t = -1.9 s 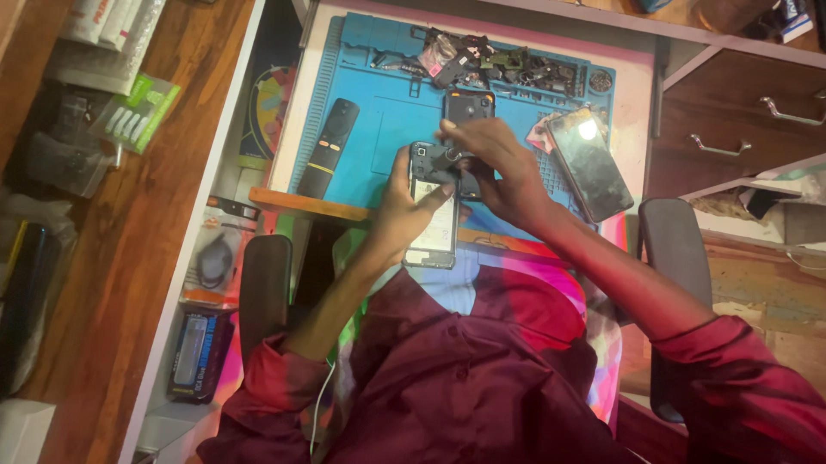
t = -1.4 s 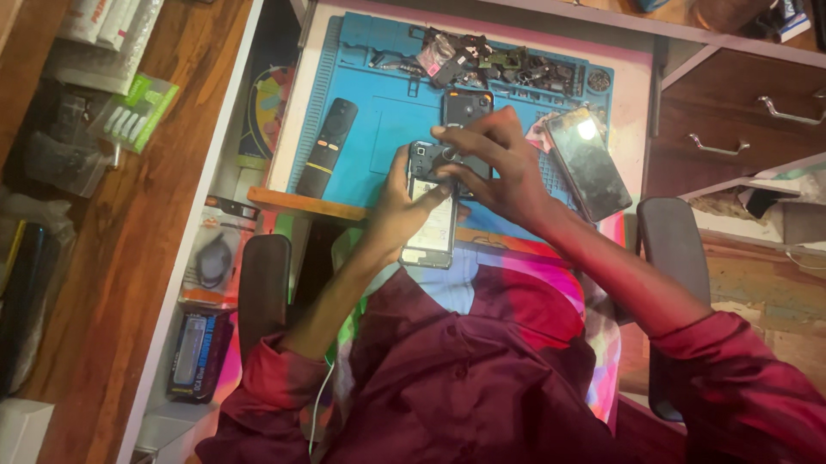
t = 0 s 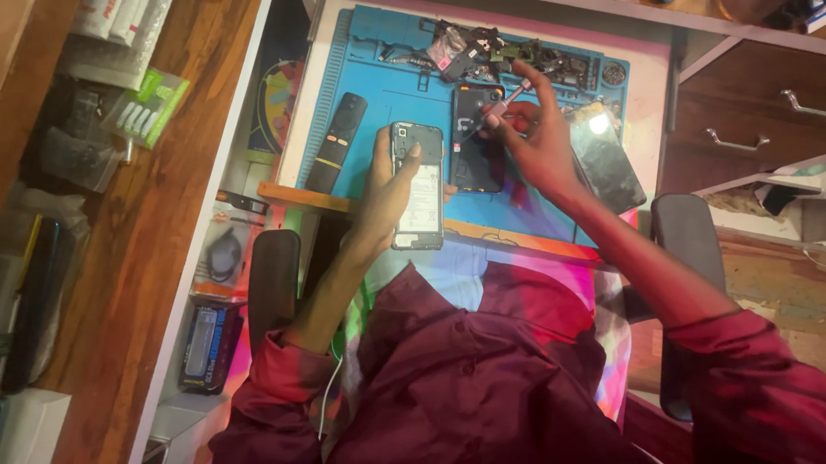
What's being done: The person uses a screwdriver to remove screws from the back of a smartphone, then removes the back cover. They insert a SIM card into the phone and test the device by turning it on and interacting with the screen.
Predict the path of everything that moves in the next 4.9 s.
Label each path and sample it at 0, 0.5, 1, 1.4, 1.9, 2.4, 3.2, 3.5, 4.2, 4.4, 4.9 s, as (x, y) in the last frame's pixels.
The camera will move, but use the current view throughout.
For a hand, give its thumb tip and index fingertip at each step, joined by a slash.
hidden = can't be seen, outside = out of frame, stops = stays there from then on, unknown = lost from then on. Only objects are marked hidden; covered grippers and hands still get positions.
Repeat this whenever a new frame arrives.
opened smartphone with exposed battery: (417, 186) (424, 183) (422, 179) (422, 178) (422, 177) (422, 177) (438, 185) stops
silver precision screwdriver: (499, 108) (486, 118) (487, 120) (488, 120) (488, 121) (490, 118) (517, 103) (519, 104) (519, 104) (519, 104) (492, 123)
left hand: (420, 142)/(419, 130) (456, 167)/(455, 149) (448, 162)/(452, 155) (448, 161)/(452, 156) (448, 159)/(451, 154) (448, 159)/(453, 152) (463, 173)/(467, 175) stops
right hand: (493, 122)/(516, 64) (485, 128)/(501, 69) (484, 130)/(503, 69) (484, 130)/(503, 70) (485, 130)/(503, 72) (488, 127)/(510, 68) (511, 109)/(562, 50) (509, 111)/(560, 52) (513, 110)/(561, 51) (511, 112)/(561, 53) (502, 137)/(510, 82)

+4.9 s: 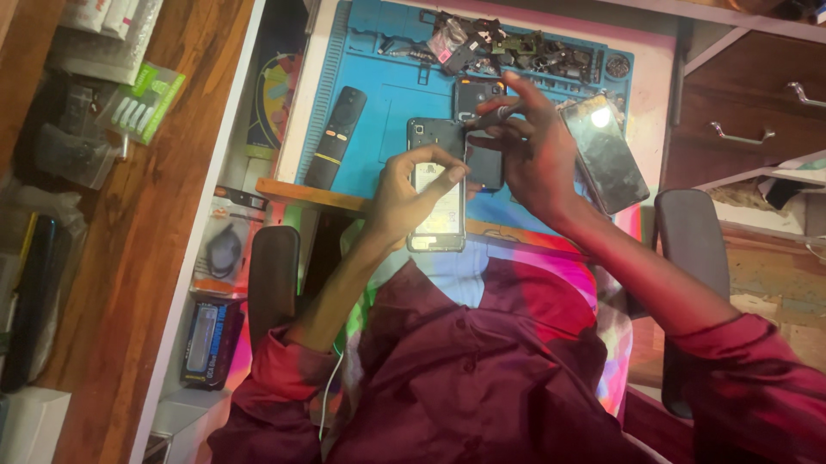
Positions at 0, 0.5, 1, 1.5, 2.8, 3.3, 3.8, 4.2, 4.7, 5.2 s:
opened smartphone with exposed battery: (436, 184) (433, 187) (434, 188) (434, 190) (432, 191) (424, 179) (427, 175) (428, 175) (439, 183) (451, 194)
silver precision screwdriver: (490, 119) (474, 123) (466, 129) (469, 126) (467, 125) (500, 120) (503, 121) (501, 122) (510, 111) (503, 111)
left hand: (462, 172)/(464, 174) (456, 172)/(457, 172) (456, 172)/(459, 170) (459, 176)/(461, 174) (457, 176)/(459, 176) (448, 160)/(452, 158) (450, 164)/(458, 163) (452, 163)/(462, 166) (468, 176)/(475, 177) (483, 198)/(485, 193)
right hand: (501, 132)/(509, 76) (492, 131)/(477, 85) (481, 136)/(463, 93) (479, 133)/(469, 85) (478, 135)/(477, 90) (490, 130)/(541, 62) (494, 133)/(538, 63) (489, 137)/(534, 64) (500, 123)/(546, 56) (500, 120)/(539, 58)

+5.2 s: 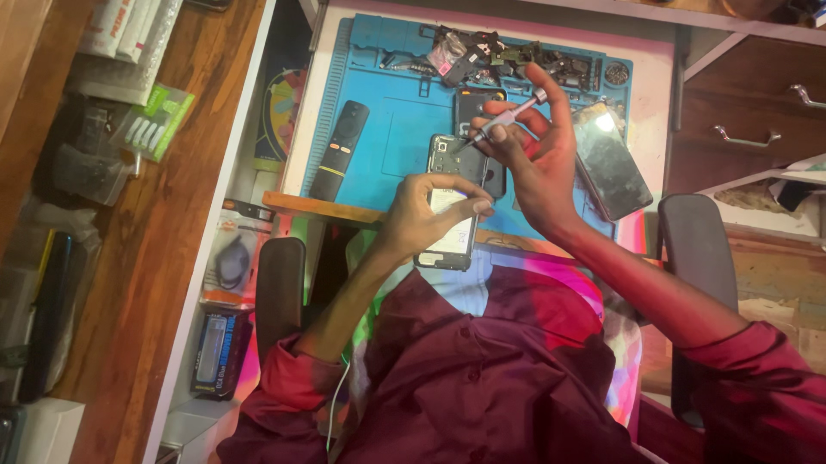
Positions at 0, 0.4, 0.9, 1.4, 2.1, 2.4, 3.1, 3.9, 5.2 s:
opened smartphone with exposed battery: (452, 202) (453, 203) (450, 202) (452, 209) (447, 209) (450, 210) (447, 208) (431, 192) (454, 206)
silver precision screwdriver: (501, 121) (502, 124) (491, 134) (487, 153) (469, 153) (468, 148) (468, 154) (497, 128) (496, 124)
left hand: (483, 206)/(485, 201) (486, 208)/(486, 203) (481, 203)/(482, 199) (482, 207)/(483, 205) (477, 206)/(479, 206) (478, 207)/(480, 205) (475, 207)/(477, 207) (448, 174)/(460, 177) (475, 185)/(462, 131)
right hand: (497, 130)/(534, 69) (497, 132)/(538, 74) (481, 150)/(517, 88) (491, 157)/(474, 122) (472, 161)/(454, 132) (481, 153)/(462, 121) (475, 162)/(465, 130) (492, 149)/(530, 64) (487, 141)/(541, 75)

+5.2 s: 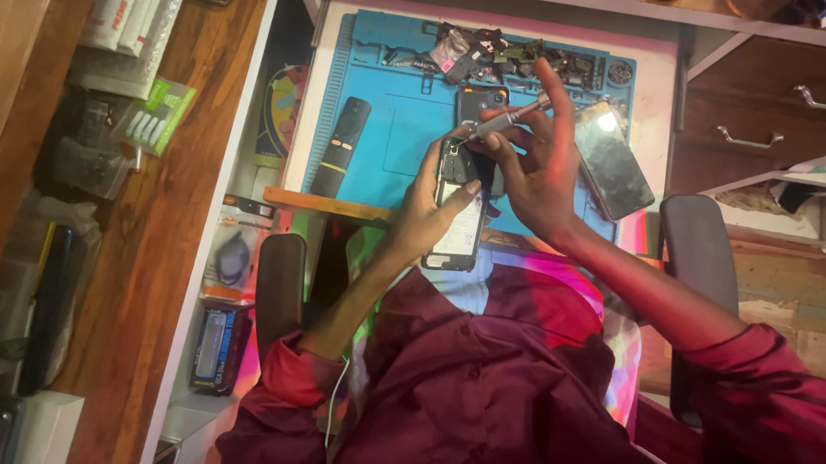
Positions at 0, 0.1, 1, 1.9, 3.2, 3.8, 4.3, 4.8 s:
silver precision screwdriver: (499, 124) (499, 125) (477, 149) (500, 122) (499, 125) (500, 125) (491, 132) (479, 142)
left hand: (478, 184)/(466, 130) (478, 186)/(467, 131) (475, 186)/(464, 131) (478, 189)/(471, 141) (477, 190)/(470, 141) (477, 189)/(470, 142) (475, 188)/(472, 148) (472, 191)/(469, 150)
right hand: (491, 140)/(546, 75) (490, 140)/(545, 76) (479, 162)/(504, 116) (489, 134)/(529, 71) (488, 133)/(530, 71) (487, 132)/(531, 70) (484, 147)/(523, 81) (477, 158)/(496, 101)

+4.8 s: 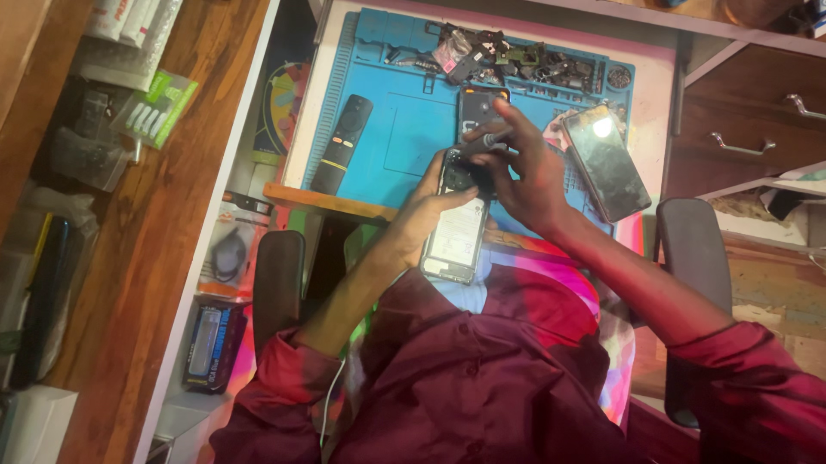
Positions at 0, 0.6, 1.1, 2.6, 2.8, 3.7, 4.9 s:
opened smartphone with exposed battery: (458, 217) (457, 217) (457, 218) (456, 217) (445, 205) (411, 180) (418, 185)
silver precision screwdriver: (483, 142) (476, 144) (470, 142) (460, 143) (499, 105) (508, 113) (507, 115)
left hand: (474, 190)/(472, 150) (471, 196)/(464, 154) (473, 195)/(466, 152) (471, 197)/(465, 156) (458, 182)/(451, 137) (415, 143)/(404, 109) (435, 158)/(419, 116)
right hand: (480, 158)/(501, 101) (474, 158)/(466, 109) (477, 154)/(463, 109) (463, 161)/(454, 109) (484, 124)/(517, 63) (504, 114)/(532, 68) (504, 113)/(527, 71)

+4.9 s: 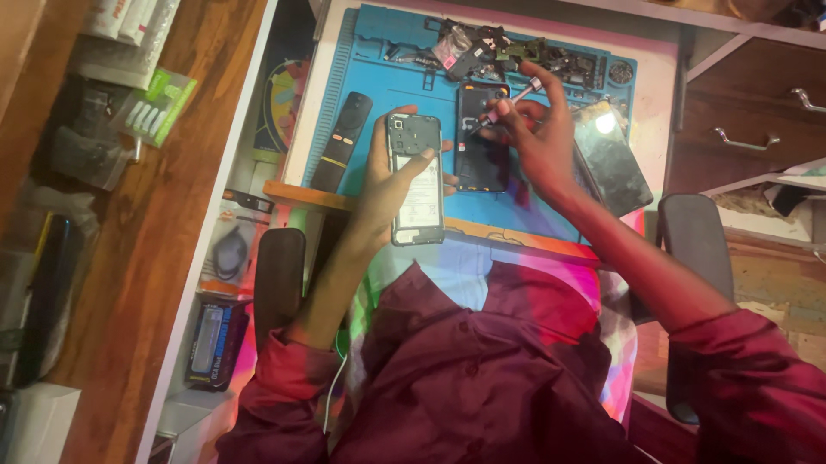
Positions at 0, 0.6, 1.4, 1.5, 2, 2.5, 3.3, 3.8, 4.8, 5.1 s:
opened smartphone with exposed battery: (416, 179) (438, 187) (439, 189) (440, 189) (430, 186) (427, 186) (428, 190) (433, 194) (414, 178) (414, 179)
silver precision screwdriver: (505, 108) (505, 116) (496, 128) (486, 136) (466, 138) (460, 132) (459, 137) (464, 136) (492, 135) (495, 133)
left hand: (433, 152)/(416, 110) (461, 174)/(454, 119) (460, 171)/(453, 123) (458, 172)/(451, 124) (450, 166)/(440, 124) (431, 147)/(441, 123) (416, 140)/(443, 133) (418, 140)/(447, 132) (422, 141)/(416, 126) (422, 142)/(416, 125)
right hand: (502, 106)/(524, 64) (497, 121)/(538, 61) (488, 133)/(526, 78) (483, 141)/(515, 93) (472, 146)/(469, 109) (467, 144)/(452, 104) (463, 144)/(447, 111) (457, 158)/(457, 110) (483, 151)/(488, 98) (490, 150)/(493, 96)

